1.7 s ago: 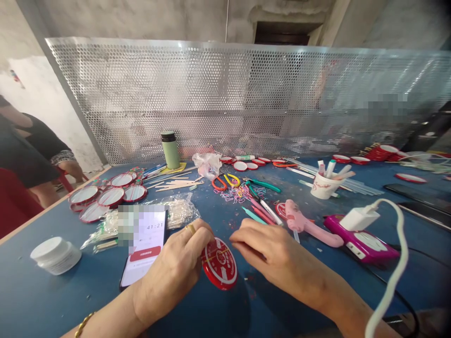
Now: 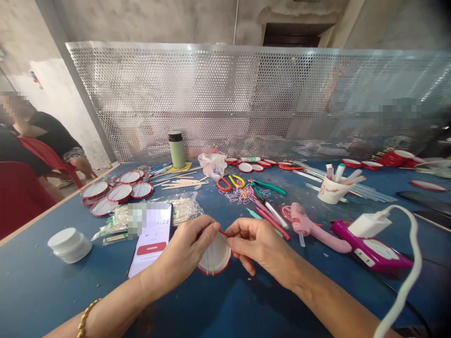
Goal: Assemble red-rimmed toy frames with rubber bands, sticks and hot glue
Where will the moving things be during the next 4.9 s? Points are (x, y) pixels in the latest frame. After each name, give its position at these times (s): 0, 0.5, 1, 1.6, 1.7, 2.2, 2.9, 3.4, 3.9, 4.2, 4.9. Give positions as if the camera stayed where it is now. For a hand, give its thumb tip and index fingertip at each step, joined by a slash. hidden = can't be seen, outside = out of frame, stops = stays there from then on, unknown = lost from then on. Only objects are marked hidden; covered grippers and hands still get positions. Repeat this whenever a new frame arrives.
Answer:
red round lid with white inside: (214, 253) (211, 291) (206, 275) (208, 277) (207, 276) (205, 270) (212, 248) (221, 240) (221, 235) (215, 225) (213, 222)
red rubber band: (223, 234) (228, 237) (225, 231) (223, 234) (224, 232) (230, 229) (217, 239) (224, 235) (224, 236) (219, 225) (214, 221)
left hand: (219, 222)/(216, 240) (238, 245)/(235, 258) (231, 233)/(222, 240) (222, 233)/(218, 240) (222, 234)/(219, 241) (216, 221)/(215, 228) (207, 208)/(209, 215) (220, 226)/(213, 242) (216, 222)/(213, 238) (212, 216)/(212, 231) (208, 213)/(206, 227)
right hand: (224, 239)/(227, 241) (225, 228)/(228, 228) (236, 221)/(226, 214) (228, 236)/(230, 244) (232, 235)/(229, 244) (228, 240)/(221, 211) (216, 248)/(216, 207) (223, 245)/(218, 212) (217, 248)/(212, 233) (218, 235)/(211, 244) (223, 236)/(213, 235)

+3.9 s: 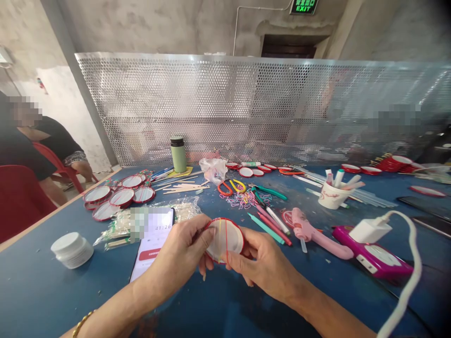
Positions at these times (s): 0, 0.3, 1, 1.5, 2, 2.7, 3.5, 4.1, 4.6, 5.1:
red round lid with white inside: (224, 240) (219, 231) (216, 227) (223, 240) (224, 256) (230, 254) (230, 255) stops
red rubber band: (227, 241) (223, 231) (218, 227) (225, 240) (227, 256) (233, 254) (233, 255) stops
left hand: (218, 228)/(216, 243) (215, 222)/(215, 236) (211, 218)/(209, 232) (219, 228)/(217, 242) (225, 242)/(222, 254) (226, 249)/(226, 259) (231, 250)/(229, 259) (229, 253)/(228, 262) stops
right hand: (220, 254)/(214, 238) (221, 241)/(214, 249) (225, 241)/(215, 240) (242, 221)/(235, 221) (235, 230)/(223, 231) (249, 187)/(246, 191) (266, 184)/(263, 186) (234, 200)/(233, 203) (243, 191)/(242, 195) (244, 191)/(240, 193)

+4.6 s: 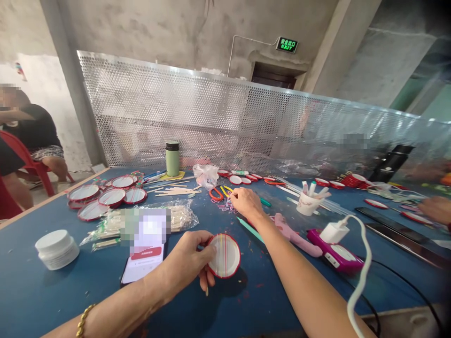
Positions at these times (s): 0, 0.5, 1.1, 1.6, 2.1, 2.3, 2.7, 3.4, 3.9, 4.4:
red round lid with white inside: (223, 255) (223, 255) (224, 256) (225, 256) (225, 259) (226, 259) (227, 261) (225, 260) (219, 268) (224, 269)
red rubber band: (225, 255) (226, 255) (227, 256) (227, 256) (228, 258) (228, 259) (229, 261) (228, 260) (221, 269) (227, 269)
light blue rubber band: hidden hidden hidden hidden hidden hidden hidden hidden (230, 206) (247, 201)
left hand: (222, 249)/(221, 256) (221, 247)/(220, 255) (218, 248)/(221, 257) (219, 249)/(220, 257) (219, 255)/(222, 259) (219, 255)/(222, 260) (221, 255)/(222, 263) (220, 250)/(221, 258) (212, 243)/(214, 249) (210, 220)/(212, 222)
right hand: (234, 195)/(232, 199) (234, 196)/(230, 198) (231, 192)/(232, 197) (233, 188)/(232, 191) (233, 195)/(230, 196) (235, 198)/(233, 200) (233, 207)/(229, 208) (230, 193)/(231, 197) (230, 207)/(232, 214) (251, 203)/(249, 208)

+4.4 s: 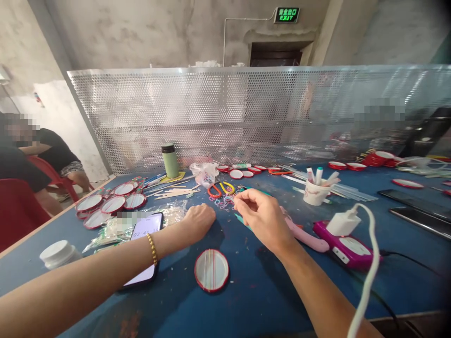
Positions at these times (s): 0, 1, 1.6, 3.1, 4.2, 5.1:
red round lid with white inside: (211, 270) (211, 270) (211, 270) (212, 269) (222, 287) (220, 287)
red rubber band: (214, 269) (214, 269) (214, 269) (214, 271) (222, 285) (220, 287)
light blue rubber band: (233, 198) (225, 207) (217, 219) (235, 210) hidden hidden
left hand: (203, 219)/(207, 221) (230, 207)/(225, 215) (216, 224)/(214, 228) (218, 259)/(215, 241) (215, 307)/(230, 264) (212, 302)/(227, 269)
right hand: (237, 199)/(236, 205) (229, 209)/(226, 214) (220, 212)/(221, 217) (227, 217)/(223, 218) (229, 322)/(224, 266) (223, 317)/(220, 272)

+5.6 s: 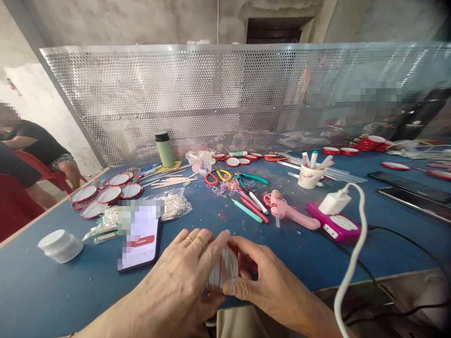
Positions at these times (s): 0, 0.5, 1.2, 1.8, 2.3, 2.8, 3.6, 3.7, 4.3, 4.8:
red round lid with white inside: (221, 269) (214, 258) (206, 243) (207, 246) (216, 261) (220, 247) (212, 219) (212, 222) (205, 233) (206, 240)
red rubber band: (221, 269) (214, 259) (206, 242) (208, 245) (215, 260) (223, 246) hidden hidden hidden hidden
left hand: (211, 279)/(231, 241) (209, 263)/(221, 230) (209, 258)/(209, 217) (211, 266)/(211, 218) (220, 289)/(221, 229) (213, 264)/(210, 212) (186, 228)/(199, 216) (187, 228)/(198, 219) (193, 227)/(203, 222) (197, 230)/(205, 230)
right hand: (218, 285)/(219, 257) (227, 259)/(217, 247) (227, 273)/(223, 280) (222, 273)/(220, 293) (245, 243)/(238, 249) (231, 235)/(224, 231) (236, 217)/(224, 216) (235, 221)/(222, 218) (222, 231)/(213, 232) (218, 238)/(207, 246)

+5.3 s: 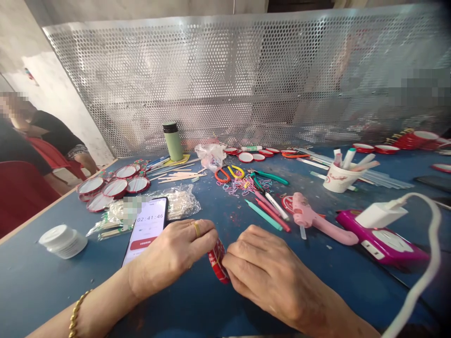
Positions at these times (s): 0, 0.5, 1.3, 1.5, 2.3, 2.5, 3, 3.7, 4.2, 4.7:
red round lid with white inside: (218, 260) (219, 262) (219, 265) (219, 263) (219, 265) (219, 266) (218, 266) (219, 269) (221, 272) (219, 268)
right hand: (230, 261)/(227, 272) (234, 265)/(229, 275) (232, 270)/(225, 275) (233, 271)/(228, 279) (236, 261)/(225, 262) (234, 262)/(226, 268) (232, 266)/(232, 279) (230, 265)/(221, 267) (229, 263)/(224, 269) (241, 264)/(228, 268)

